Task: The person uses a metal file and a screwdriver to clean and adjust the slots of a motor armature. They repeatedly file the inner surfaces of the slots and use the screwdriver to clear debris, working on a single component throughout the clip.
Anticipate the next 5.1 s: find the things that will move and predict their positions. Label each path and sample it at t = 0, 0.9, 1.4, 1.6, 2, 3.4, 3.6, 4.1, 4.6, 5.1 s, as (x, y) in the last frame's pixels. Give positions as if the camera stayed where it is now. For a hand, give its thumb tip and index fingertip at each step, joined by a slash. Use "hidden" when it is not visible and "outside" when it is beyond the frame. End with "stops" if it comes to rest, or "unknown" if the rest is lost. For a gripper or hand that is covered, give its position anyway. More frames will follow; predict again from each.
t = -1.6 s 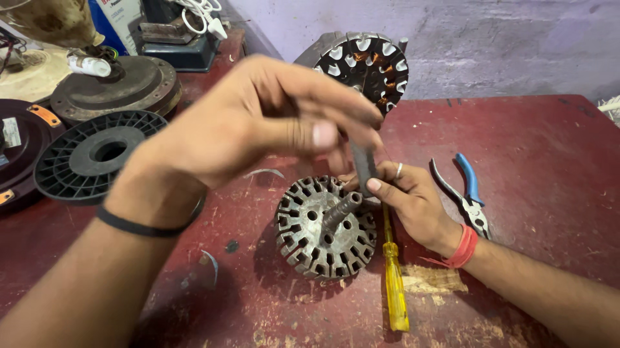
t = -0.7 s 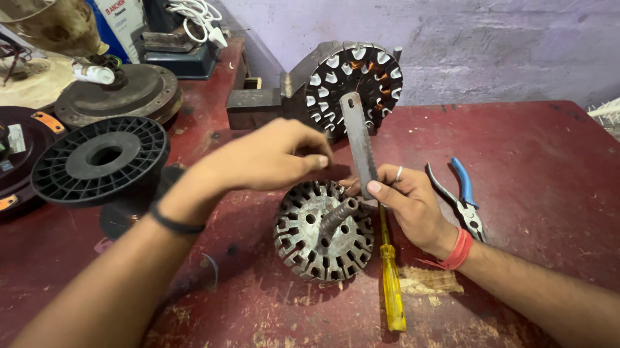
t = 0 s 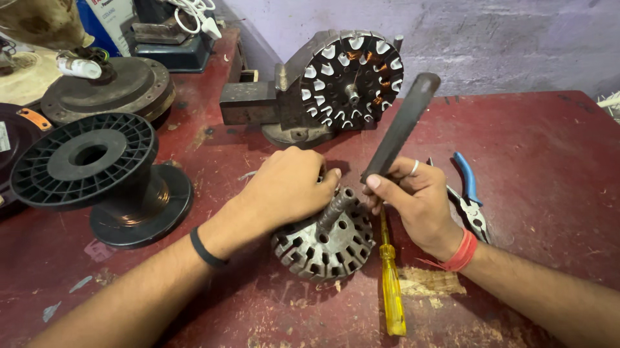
silver hacksaw blade: (400, 129) (383, 151) (384, 149) (384, 151) (389, 148) (387, 151) (381, 154) (386, 151) (386, 152) (384, 156)
left hand: (334, 174)/(315, 180) (337, 182)/(334, 202) (339, 196)/(346, 201) (340, 196)/(345, 202) stops
right hand: (375, 181)/(369, 185) (371, 185)/(365, 184) (365, 188)/(363, 185) (361, 194)/(359, 192) (364, 192)/(362, 198) (360, 192)/(359, 200) (358, 193)/(357, 199) (359, 193)/(359, 201) stops

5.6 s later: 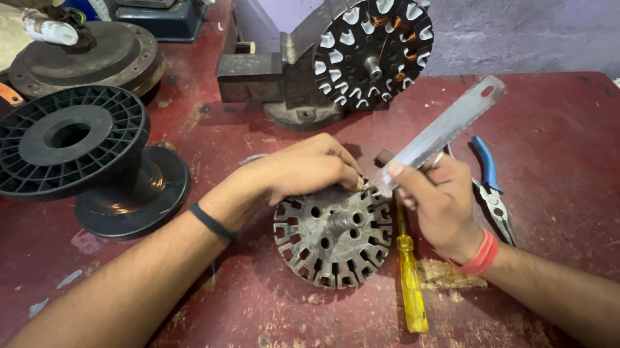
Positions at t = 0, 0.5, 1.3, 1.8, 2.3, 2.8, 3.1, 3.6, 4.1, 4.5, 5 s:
silver hacksaw blade: (441, 132) (446, 119) (431, 149) stops
rusty flat metal file: (385, 158) (385, 158) (407, 171) (369, 198) (366, 195) (376, 207) (369, 212) (370, 223) (369, 226) (378, 201) (387, 197)
left hand: (356, 183)/(362, 191) (354, 151)/(356, 176) (344, 169)/(364, 177) (352, 168)/(375, 181) (348, 165)/(372, 179) (344, 165)/(371, 180) (344, 168)/(371, 182) (344, 169)/(370, 185) (346, 172)/(371, 187) (346, 172)/(369, 186) (348, 169)/(366, 187)
right hand: (397, 170)/(394, 180) (443, 149)/(459, 165) (412, 183)/(408, 161) (397, 207)/(380, 189) (388, 214)/(367, 186) (368, 222)/(354, 192) (360, 220)/(347, 199) (354, 222)/(341, 198) (358, 222)/(358, 211) (357, 217)/(353, 204) (356, 211)/(355, 196)

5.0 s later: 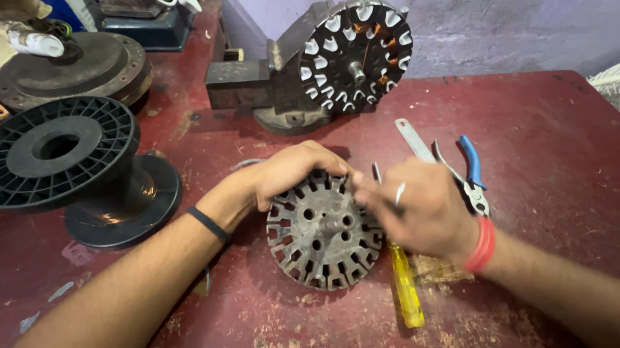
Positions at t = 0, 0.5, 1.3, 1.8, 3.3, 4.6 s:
bare slotted metal motor armature: (325, 229) (324, 228) (324, 223) (324, 222) (361, 213) (312, 211)
silver hacksaw blade: (417, 144) (417, 144) (417, 144) (439, 149) (426, 158) (443, 101)
rusty flat metal file: (378, 195) (373, 202) (423, 169) (420, 194) stops
left hand: (340, 169)/(359, 186) (337, 168)/(363, 182) (323, 145)/(330, 151) (243, 114)/(233, 102) (377, 233)/(382, 194) (332, 200)/(339, 177)
right hand: (349, 210)/(348, 195) (340, 205)/(338, 194) (411, 176)/(417, 173) (436, 172)/(448, 165) (439, 165)/(424, 147) (431, 107)/(430, 112)

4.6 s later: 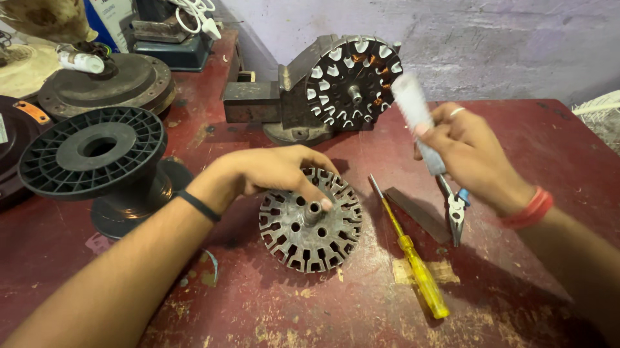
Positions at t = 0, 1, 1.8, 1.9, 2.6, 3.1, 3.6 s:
bare slotted metal motor armature: (310, 219) (307, 238) (312, 233) stops
silver hacksaw blade: (418, 124) (383, 263) (378, 258) (381, 259) (447, 205) (439, 177) (398, 216)
left hand: (327, 206)/(335, 188) (330, 194)/(339, 200) (332, 195)/(343, 203) (332, 195)/(341, 203) (331, 198)/(343, 204) (327, 196)/(347, 198) (332, 194)/(348, 196)
right hand: (417, 130)/(417, 134) (348, 239)/(349, 227) (359, 246)/(343, 231) (358, 245)/(343, 229) (399, 188)/(399, 185) (415, 187)/(368, 164) (375, 225)/(363, 202)

